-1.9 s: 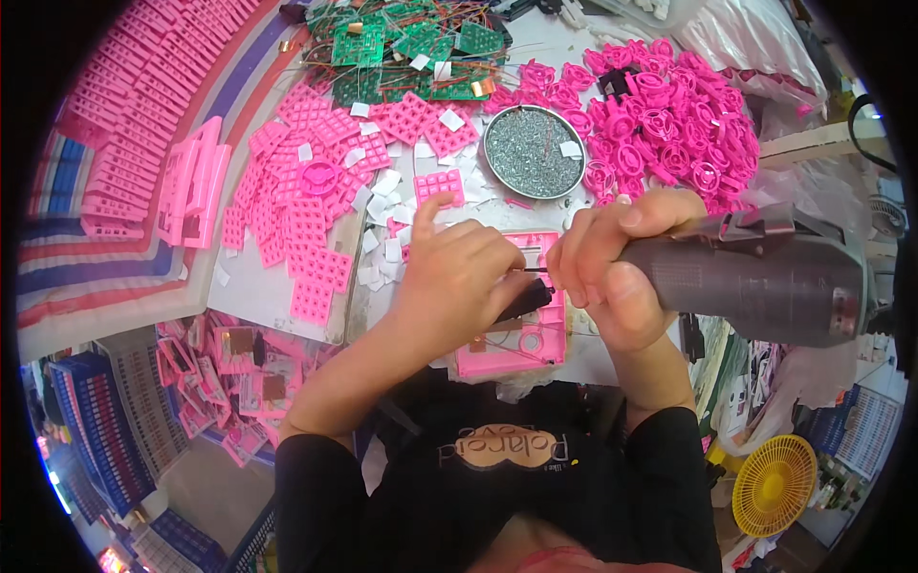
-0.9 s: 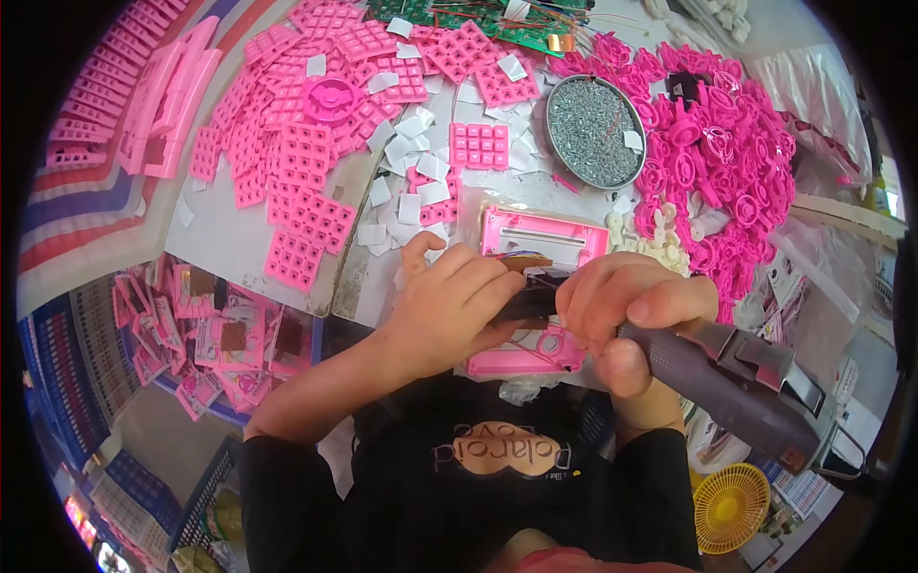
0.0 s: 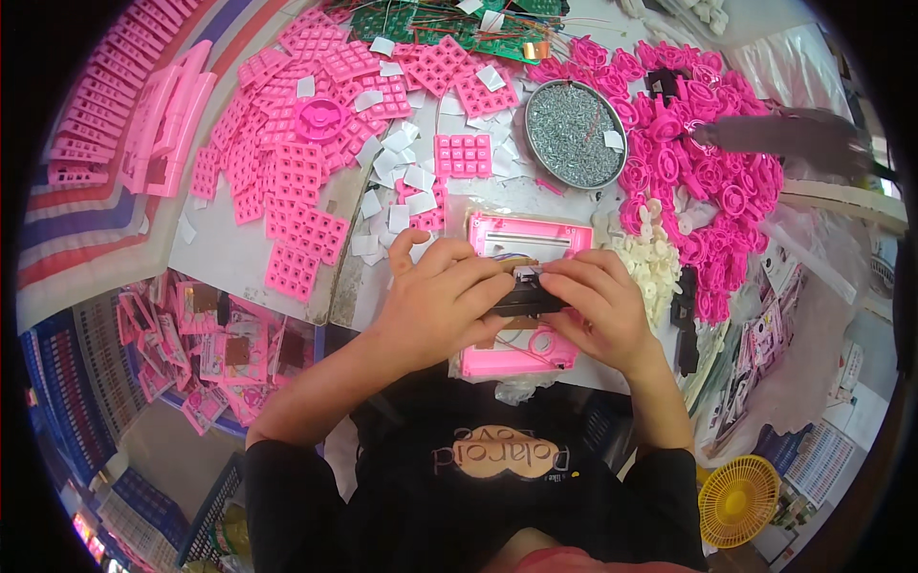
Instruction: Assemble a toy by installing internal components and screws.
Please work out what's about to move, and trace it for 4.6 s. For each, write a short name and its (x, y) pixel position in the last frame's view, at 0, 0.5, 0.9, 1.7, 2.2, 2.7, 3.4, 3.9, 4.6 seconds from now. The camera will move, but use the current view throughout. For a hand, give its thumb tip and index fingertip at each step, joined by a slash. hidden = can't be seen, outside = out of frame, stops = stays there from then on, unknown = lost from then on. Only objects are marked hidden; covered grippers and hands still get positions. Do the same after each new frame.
gray electric screwdriver: (789, 138) (789, 138) (789, 138) (792, 198) (782, 252) (775, 255) (769, 256) (762, 250) (751, 260)
right hand: (556, 315)/(547, 273) (550, 313)/(549, 275) (556, 314)/(561, 268) (845, 243)/(853, 144) (838, 281)/(836, 167) (840, 290)/(831, 164) (844, 302)/(827, 159) (845, 308)/(821, 152) (851, 315)/(807, 132)

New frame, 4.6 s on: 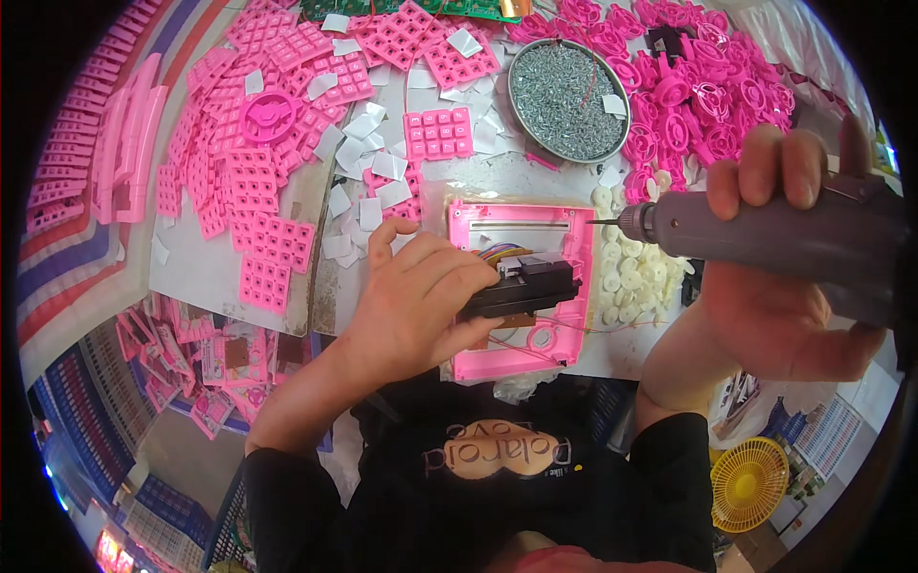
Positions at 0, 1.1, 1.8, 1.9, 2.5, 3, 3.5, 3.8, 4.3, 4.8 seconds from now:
gray electric screwdriver: (767, 238) (757, 228) (725, 380) (724, 377) (722, 383) (830, 89) stops
black plastic mechanism: (522, 289) (519, 286) (511, 294) (511, 295) (511, 294) (524, 288) (523, 290) (681, 289) (680, 304) (680, 304)
brown circuit board with wires: (506, 256) (503, 259) (501, 256) (500, 257) (502, 257) (501, 257) (484, 302) (493, 287) (492, 289) (504, 292)
left hand: (484, 320)/(489, 279) (485, 318)/(489, 275) (491, 318)/(499, 276) (491, 319)/(499, 277) (493, 317)/(494, 278) (489, 312)/(499, 278) (478, 262)/(483, 250) (469, 249)/(466, 239) (473, 257)/(473, 244) (481, 267)/(480, 257)
right hand: (884, 338)/(850, 112) (728, 271)/(721, 154) (570, 409)/(596, 347) (570, 408)/(597, 346) (560, 405)/(591, 357) (546, 333)/(567, 212) (544, 315)/(554, 273) (673, 308)/(698, 289) (707, 252)/(715, 234) outside

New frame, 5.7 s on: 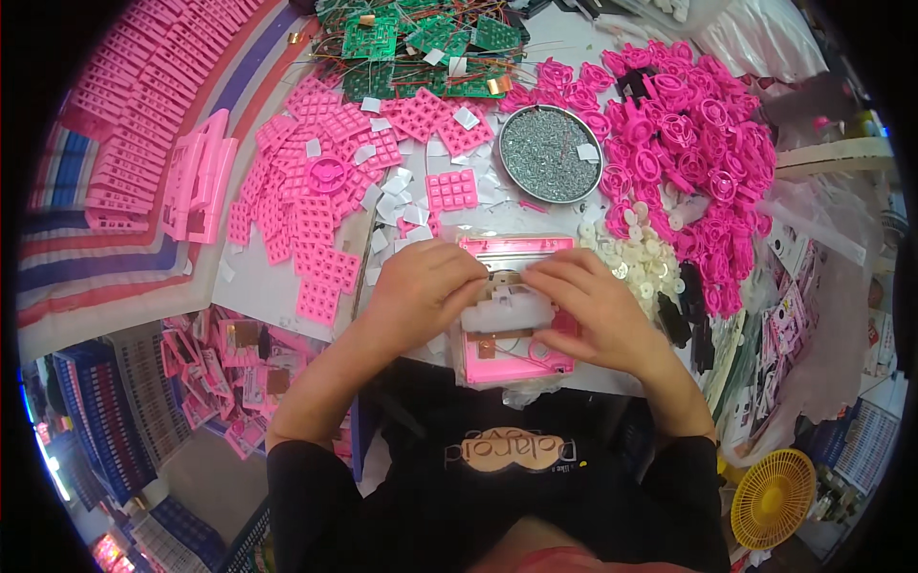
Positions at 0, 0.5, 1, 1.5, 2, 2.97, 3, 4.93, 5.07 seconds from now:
gray electric screwdriver: (803, 103) (803, 103) (803, 103) (803, 103) (803, 103) (803, 103) (803, 103) (719, 131) (675, 102)
left hand: (475, 283)/(479, 274) (481, 288)/(484, 282) (476, 282)/(478, 278) (480, 292)/(484, 282) (476, 292)/(479, 283) (477, 317)/(481, 305) (478, 316)/(479, 305) (492, 299)/(477, 294) (489, 297)/(477, 293)
right hand: (546, 325)/(531, 276) (526, 318)/(522, 279) (524, 327)/(517, 293) (515, 305)/(511, 256) (521, 326)/(513, 283) (525, 337)/(509, 301) (525, 337)/(509, 301) (617, 126)/(621, 96) (593, 112)/(606, 90)

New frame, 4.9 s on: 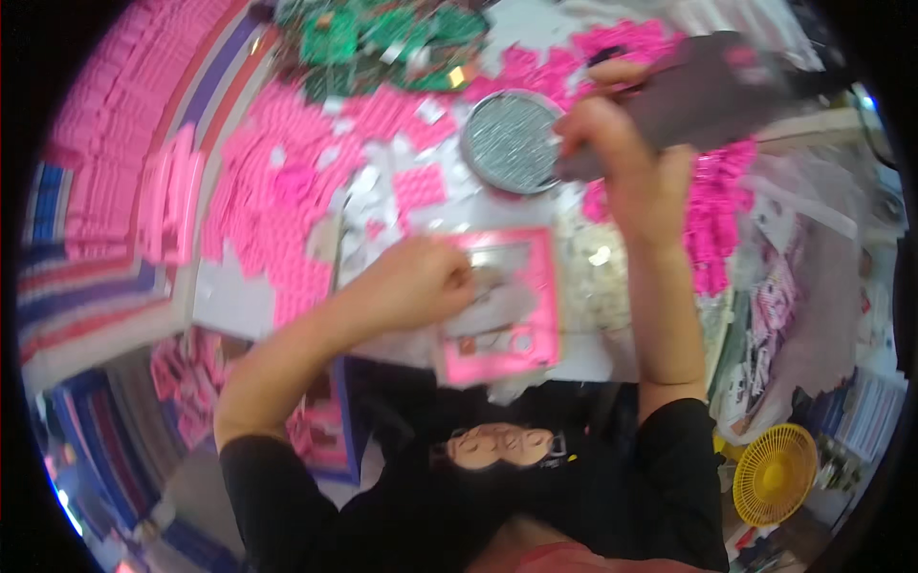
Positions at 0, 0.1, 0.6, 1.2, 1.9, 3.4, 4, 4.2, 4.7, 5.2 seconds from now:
gray electric screwdriver: (688, 103) (642, 76) (629, 44) (735, 230) (652, 334) (652, 339) (690, 269) (739, 155) stops
white plastic mechanism: (491, 308) (486, 303) (495, 311) (495, 311) (486, 310) (487, 309) (496, 306) (494, 303) (499, 260) (495, 252)
brown circuit board with wires: (480, 279) (482, 283) (493, 313) (482, 291) (476, 278) (475, 278) (477, 277) (473, 278) (473, 304) (476, 301)
left hand: (467, 294)/(451, 290) (463, 293)/(451, 289) (653, 101)/outside (507, 268)/(509, 252) (482, 337)/(470, 301) (482, 333)/(474, 301) (480, 336)/(471, 302) (479, 334)/(466, 301) (463, 313)/(437, 261) (469, 303)/(462, 259)
right hand: (576, 106)/(579, 74) (550, 93)/(565, 70) (531, 77)/(550, 48) (639, 235)/(658, 167) (530, 348)/(549, 299) (485, 359)/(501, 305) (538, 330)/(519, 227) (532, 326)/(511, 249) (527, 270)/(527, 248) (517, 262)/(519, 223)

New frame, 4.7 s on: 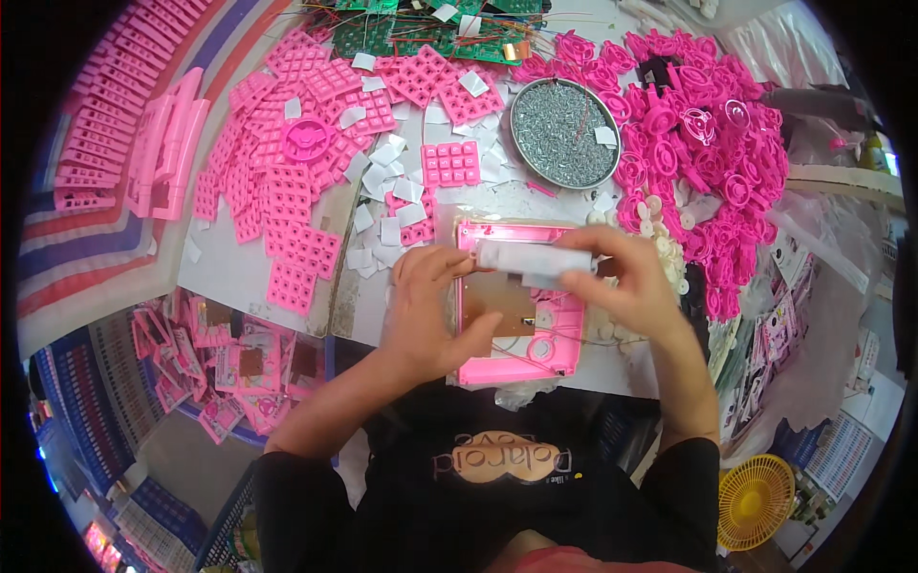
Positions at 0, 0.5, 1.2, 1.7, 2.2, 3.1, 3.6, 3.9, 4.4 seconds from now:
gray electric screwdriver: (818, 105) (818, 105) (770, 182) (794, 278) (782, 325) (858, 131) stops
white plastic mechanism: (535, 261) (531, 251) (537, 246) (537, 246) (537, 246) (376, 302) hidden hidden hidden
pink toy front panel: (521, 301) (521, 301) (521, 301) (521, 301) (521, 301) (431, 331) hidden hidden hidden
brown circuit board with wires: (498, 304) (503, 301) (503, 307) (503, 307) (468, 322) (397, 352) hidden hidden hidden
magenta plastic dial: hidden hidden hidden hidden hidden hidden (666, 147) (571, 264) (530, 302)
left hand: (483, 311)/(466, 251) (492, 301)/(494, 252) (544, 128)/(543, 129) (555, 239)/(555, 230) (559, 285)/(558, 263) (376, 310)/(383, 248) (332, 351)/(327, 324) (580, 299)/(569, 281) (512, 365)/(528, 325)
right hand: (563, 276)/(564, 251) (552, 265)/(563, 225) (737, 180)/(714, 96) (729, 278)/(753, 201) (698, 322)/(716, 257) (695, 149)/(695, 120) (676, 163)/(681, 136) (608, 287)/(612, 257) (549, 297)/(556, 294)

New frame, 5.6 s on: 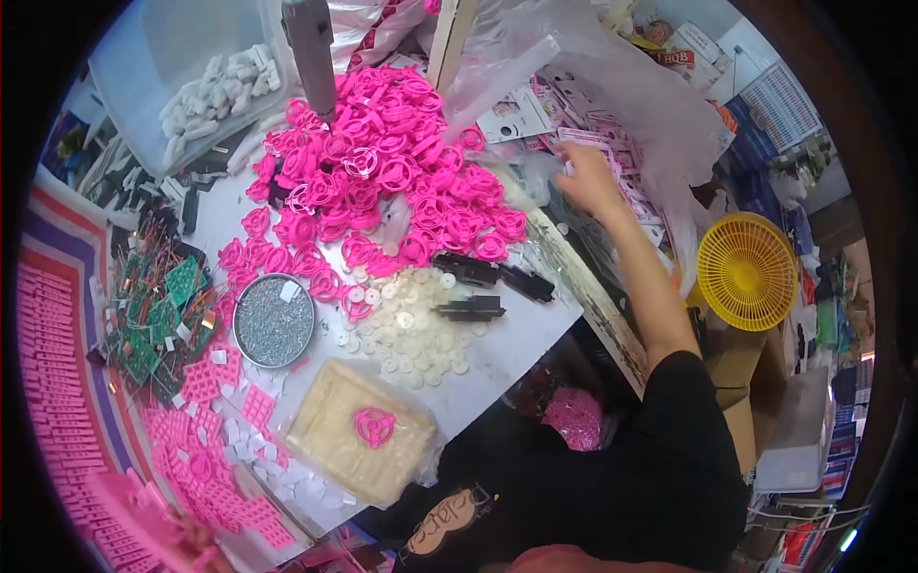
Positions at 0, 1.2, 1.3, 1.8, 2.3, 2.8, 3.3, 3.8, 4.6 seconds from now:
pink toy front panel: (143, 519) (280, 444) (299, 442) (300, 429) (309, 444) (308, 445) (319, 446) (310, 454) (302, 454)
Hello Kitty printed card: hidden (287, 451) (294, 453) (258, 483) (317, 465) (312, 473) (324, 465) (323, 464) (306, 469)
clear plastic cover: hidden (283, 463) (291, 461) (257, 489) (309, 465) (307, 473) (318, 465) (318, 464) (304, 469)
left hand: (170, 519)/(144, 509) (305, 508)/(266, 476) (318, 495)/(262, 473) (281, 502)/(200, 507) (337, 473)/(251, 453) (333, 475)/(248, 463) (341, 471)/(266, 459) (263, 475)/(243, 461) (245, 469)/(242, 451)
right hand: (560, 173)/(556, 151) (340, 443)/(292, 362) (330, 460)/(292, 405) (338, 452)/(301, 403) (359, 495)/(309, 436) (360, 487)/(311, 437) (358, 488)/(312, 442) (392, 473)/(342, 435) (401, 491)/(339, 456)

